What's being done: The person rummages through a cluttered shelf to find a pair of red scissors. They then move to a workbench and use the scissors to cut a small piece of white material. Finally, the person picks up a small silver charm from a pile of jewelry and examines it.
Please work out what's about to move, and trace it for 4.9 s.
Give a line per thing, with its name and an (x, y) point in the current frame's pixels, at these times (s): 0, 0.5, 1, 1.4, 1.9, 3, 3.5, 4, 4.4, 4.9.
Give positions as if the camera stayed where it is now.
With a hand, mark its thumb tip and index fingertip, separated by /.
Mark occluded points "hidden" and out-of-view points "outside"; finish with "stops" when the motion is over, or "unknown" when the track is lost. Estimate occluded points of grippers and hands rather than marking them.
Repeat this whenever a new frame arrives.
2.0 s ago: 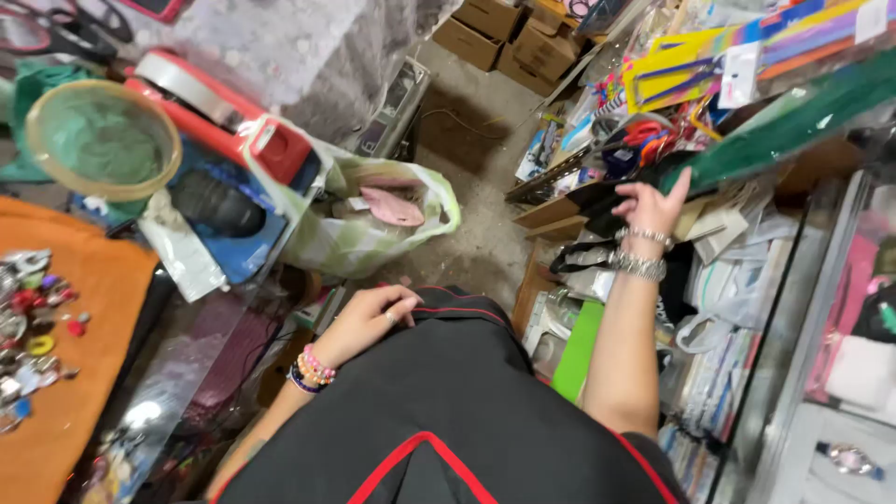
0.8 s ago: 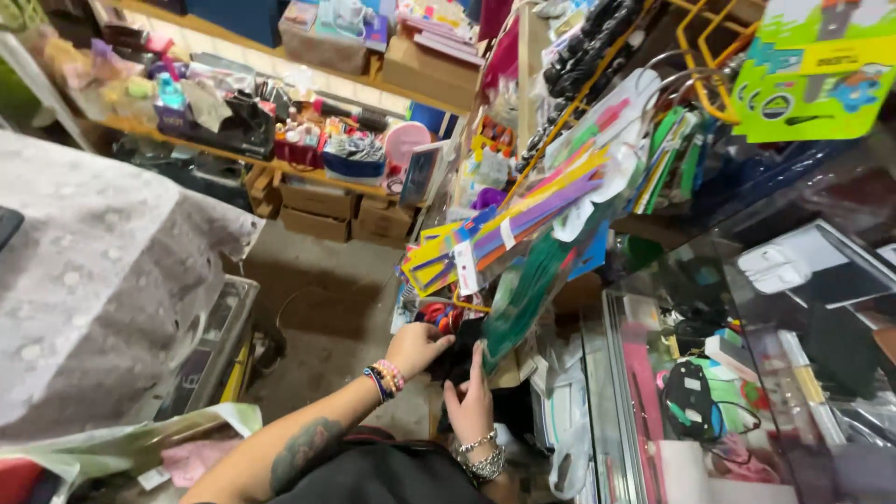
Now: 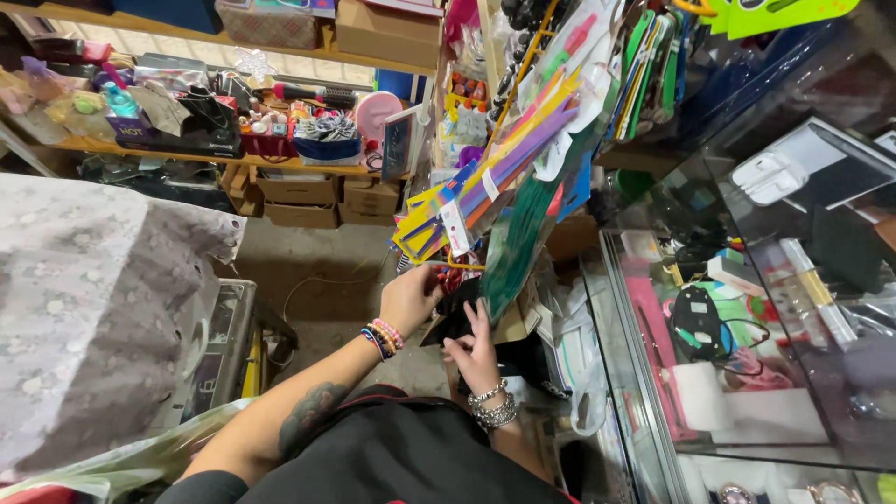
left hand: (441, 288)/(432, 282) (438, 276)/(431, 273) (441, 278)/(443, 276) (443, 285)/(445, 281) (442, 278)/(438, 258) (451, 273)/(452, 263) (431, 274)/(424, 244) (450, 264)/(455, 266) (461, 260)/(463, 276) (471, 275)/(458, 285)
right hand: (447, 341)/(481, 301) (472, 339)/(495, 303) (468, 333)/(490, 299) (466, 305)/(471, 287) (462, 278)/(465, 269) (457, 267)/(461, 269) (458, 267)/(459, 267) (464, 270)/(464, 264) (463, 265)/(465, 258) (459, 271)/(460, 271)

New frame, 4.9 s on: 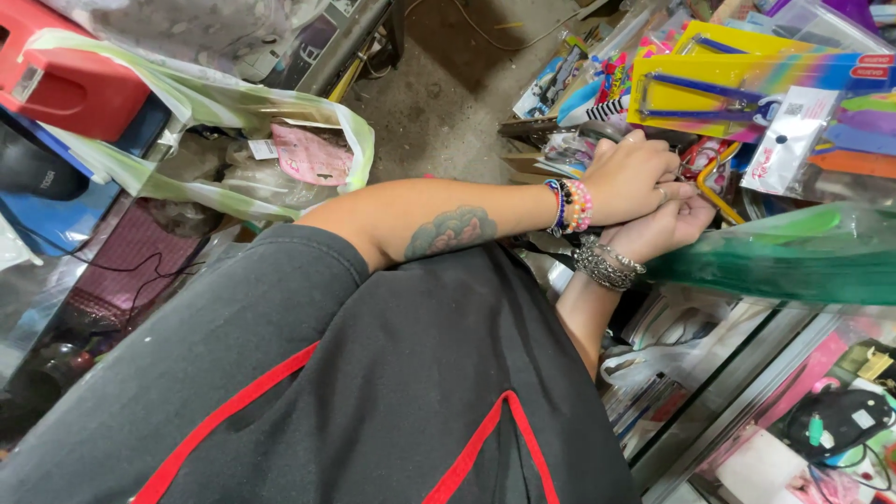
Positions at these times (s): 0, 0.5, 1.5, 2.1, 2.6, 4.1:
red-handled scissors: hidden hidden (671, 167) (673, 171) (670, 182) (639, 127)
left hand: (686, 193)/(655, 188) (672, 147)/(685, 149) (668, 157)/(711, 109) (659, 160)/(698, 130) (666, 148)/(684, 140) (593, 167)/(612, 151)
right hand: (679, 178)/(680, 178) (690, 198)/(692, 196) (672, 180)/(668, 176) (674, 195)/(674, 180) (673, 198)/(662, 196) (624, 164)/(632, 171)

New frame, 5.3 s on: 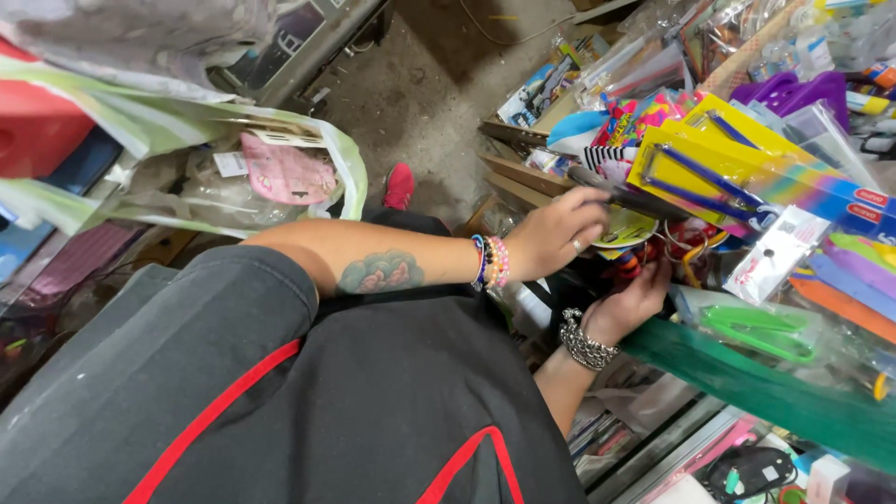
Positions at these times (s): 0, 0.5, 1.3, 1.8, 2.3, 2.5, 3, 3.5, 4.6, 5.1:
red-handled scissors: hidden hidden (642, 222) (643, 231) (642, 238) (644, 230) (631, 224) (635, 241) (661, 247) (639, 231)
left hand: (603, 231)/(611, 224) (623, 223)/(647, 192) (647, 219)/(654, 201) (654, 246)/(658, 235) (645, 253)/(655, 241) (648, 243)/(654, 233) (622, 250)/(652, 218) (677, 239)/(669, 228) (690, 236)/(683, 228) (684, 225)/(667, 220)
right hand: (653, 260)/(662, 245) (636, 255)/(663, 244) (646, 222)/(654, 215) (628, 251)/(654, 236) (660, 253)/(694, 250) (682, 276)/(681, 272) (694, 273)/(705, 261) (688, 249)/(697, 240) (665, 252)/(660, 267) (666, 253)/(649, 281)

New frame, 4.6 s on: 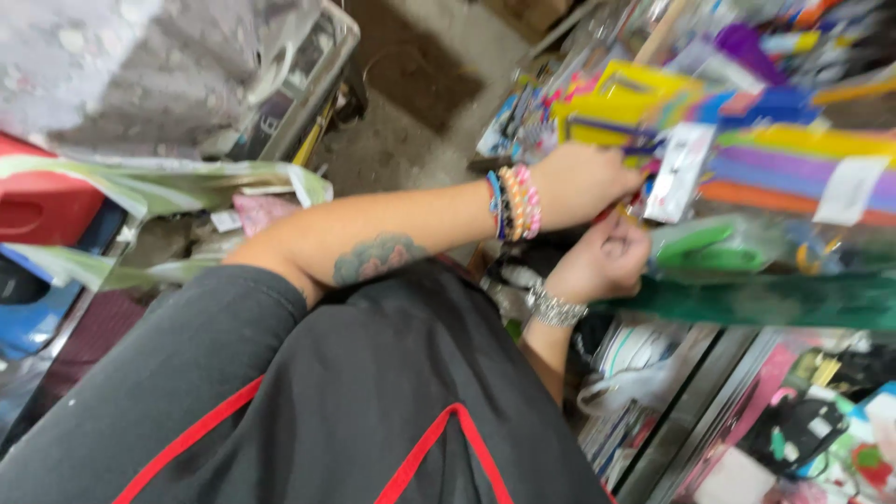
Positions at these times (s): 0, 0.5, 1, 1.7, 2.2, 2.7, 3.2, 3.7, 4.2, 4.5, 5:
red-handled scissors: (608, 213) (589, 206) (582, 200) (572, 218) (571, 218) (576, 204) (570, 200) (562, 181) (534, 201) (545, 208) (548, 199)
left hand: (629, 196)/(623, 191) (623, 188)/(612, 190) (605, 180)/(596, 193) (611, 196)/(583, 209) (602, 199)/(583, 199) (603, 220)/(598, 198) (597, 192)/(590, 190) (601, 142)/(578, 170) (570, 181)/(582, 182) (570, 179)/(582, 185) (592, 180)/(595, 180)
right hand: (618, 218)/(615, 233) (618, 219)/(609, 248) (611, 201)/(626, 188) (611, 199)/(597, 196) (609, 198)/(598, 195) (618, 200)/(610, 192) (615, 198)/(607, 187) (618, 200)/(606, 192) (625, 206)/(614, 197) (621, 204)/(619, 197) (613, 202)/(609, 195)

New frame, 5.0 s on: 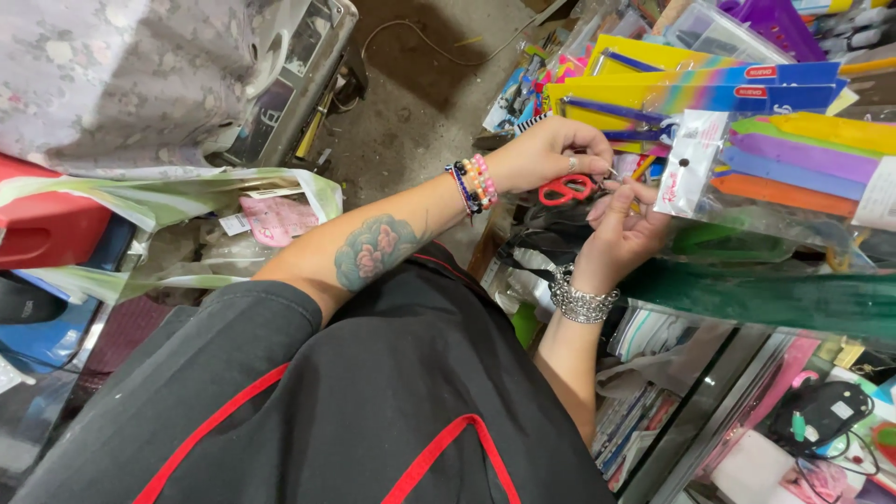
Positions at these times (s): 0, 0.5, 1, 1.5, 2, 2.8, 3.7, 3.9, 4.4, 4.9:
red-handled scissors: (564, 190) (560, 207) (539, 195) (363, 238) (236, 416) outside outside outside outside outside
left hand: (611, 168)/(615, 168) (610, 193)/(610, 189) (577, 146)/(588, 139) (317, 196)/(320, 195) (246, 410)/(239, 414) outside outside outside outside outside
right hand: (632, 189)/(628, 181) (633, 196)/(628, 193) (596, 195)/(632, 178) (381, 217)/(378, 210) (235, 422)/(201, 432) outside outside outside outside outside

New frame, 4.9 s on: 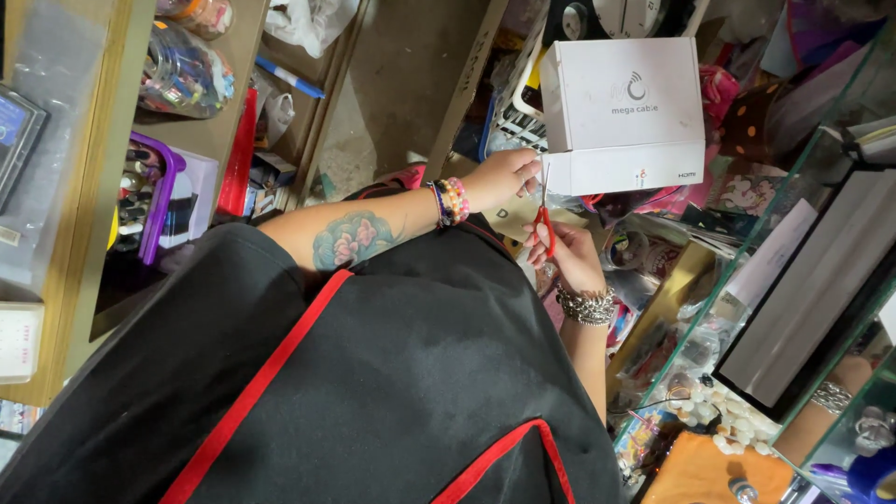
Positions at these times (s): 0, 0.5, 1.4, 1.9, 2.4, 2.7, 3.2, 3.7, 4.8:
red-handled scissors: (543, 224) (539, 227) (539, 218) (525, 256) (499, 381) (527, 484) outside outside outside
small white cardboard piece: (539, 171) (537, 178) (537, 177) (599, 196) (601, 306) (607, 405) (617, 467) outside outside
left hand: (540, 163)/(535, 179) (541, 167)/(534, 183) (534, 177)/(529, 193) (604, 199)/(595, 196) (599, 308)/(616, 318) (606, 417)/(600, 418) (614, 476)/(613, 469) outside outside
right hand: (538, 223)/(528, 233) (530, 232)/(530, 243) (533, 219)/(528, 230) (512, 266)/(514, 257) (480, 380)/(487, 384) (518, 480)/(527, 487) outside outside outside

